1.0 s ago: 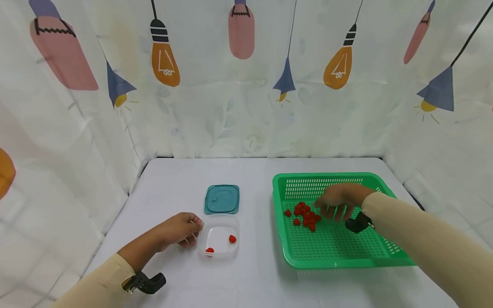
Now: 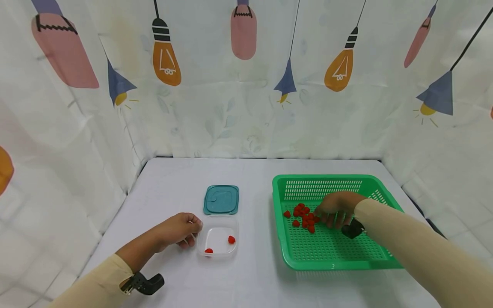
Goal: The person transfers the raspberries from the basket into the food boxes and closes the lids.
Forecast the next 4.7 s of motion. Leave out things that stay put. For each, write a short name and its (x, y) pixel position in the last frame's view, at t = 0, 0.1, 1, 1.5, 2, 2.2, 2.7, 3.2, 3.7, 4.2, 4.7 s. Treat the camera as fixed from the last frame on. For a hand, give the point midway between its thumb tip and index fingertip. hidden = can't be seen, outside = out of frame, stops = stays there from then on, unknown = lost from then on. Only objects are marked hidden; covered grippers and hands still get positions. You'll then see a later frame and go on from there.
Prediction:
red raspberry: (317, 220) (317, 220) (317, 219) (318, 214) (318, 205) (316, 201) (313, 189) (307, 185) (297, 180) (288, 177) (277, 178)
right hand: (313, 220) (313, 220) (315, 221) (315, 216) (315, 207) (313, 202) (308, 190) (301, 185) (293, 181) (283, 178) (271, 180)

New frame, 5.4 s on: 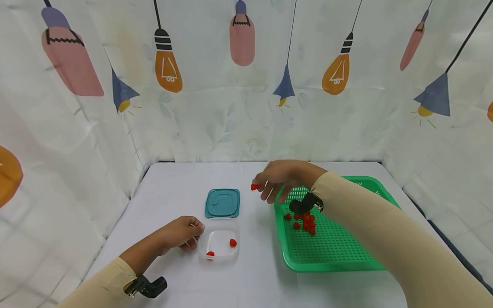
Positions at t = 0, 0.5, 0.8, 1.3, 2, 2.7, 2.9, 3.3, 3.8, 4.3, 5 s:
red raspberry: (254, 187) (244, 192) (238, 198) (231, 210) (209, 246) stops
right hand: (247, 188) (238, 195) (232, 201) (224, 211) (236, 207) (270, 197) (278, 196) (289, 197) (300, 201) (306, 210) (308, 216)

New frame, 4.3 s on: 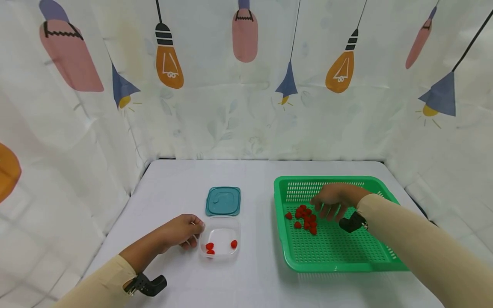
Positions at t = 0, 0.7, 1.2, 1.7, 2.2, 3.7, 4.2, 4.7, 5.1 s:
red raspberry: (313, 217) (313, 217) (313, 217) (313, 218) (313, 217) (309, 188) (304, 183) (295, 181) (288, 181)
right hand: (307, 209) (310, 216) (309, 219) (309, 221) (309, 217) (302, 190) (297, 184) (289, 182) (281, 182)

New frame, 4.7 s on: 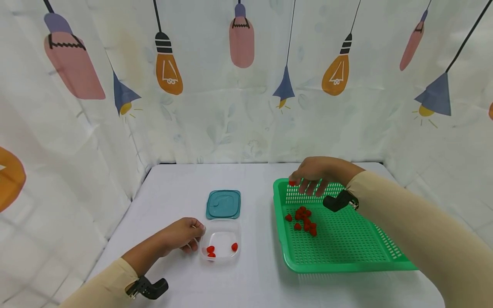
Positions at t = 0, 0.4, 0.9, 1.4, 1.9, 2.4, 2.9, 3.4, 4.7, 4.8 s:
red raspberry: (293, 182) (286, 182) (274, 188) (260, 192) (251, 197) (241, 205) (233, 211) (225, 224) (223, 255) (223, 255)
right hand: (287, 183) (279, 183) (267, 188) (253, 193) (243, 199) (233, 206) (224, 214) (219, 221) (258, 200) (262, 199)

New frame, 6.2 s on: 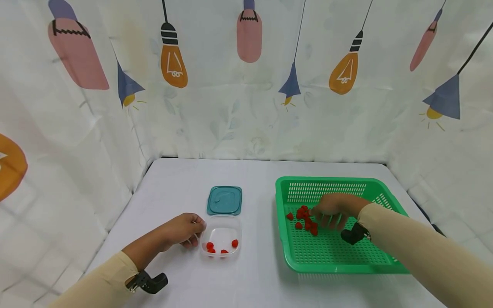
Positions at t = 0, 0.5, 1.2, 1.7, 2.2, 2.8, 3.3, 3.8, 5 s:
red raspberry: (313, 226) (313, 226) (314, 225) (314, 220) (314, 206) (312, 192) (309, 185) (304, 181) (288, 176)
right hand: (308, 219) (310, 226) (310, 230) (311, 224) (309, 208) (307, 195) (303, 187) (300, 182) (283, 179)

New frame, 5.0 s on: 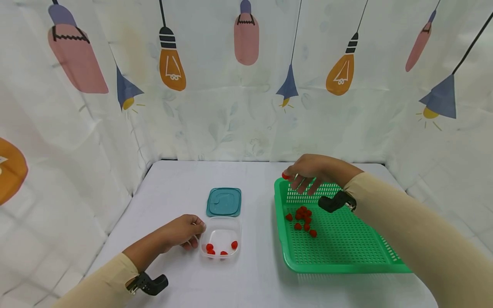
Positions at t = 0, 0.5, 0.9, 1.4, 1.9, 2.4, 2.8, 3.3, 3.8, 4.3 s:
red raspberry: (286, 176) (278, 177) (270, 178) (260, 181) (254, 182) (248, 188) (244, 195) (238, 208) (233, 217) (233, 232)
right hand: (281, 179) (273, 180) (264, 181) (254, 183) (247, 185) (241, 191) (238, 199) (231, 212) (226, 220) (230, 216)

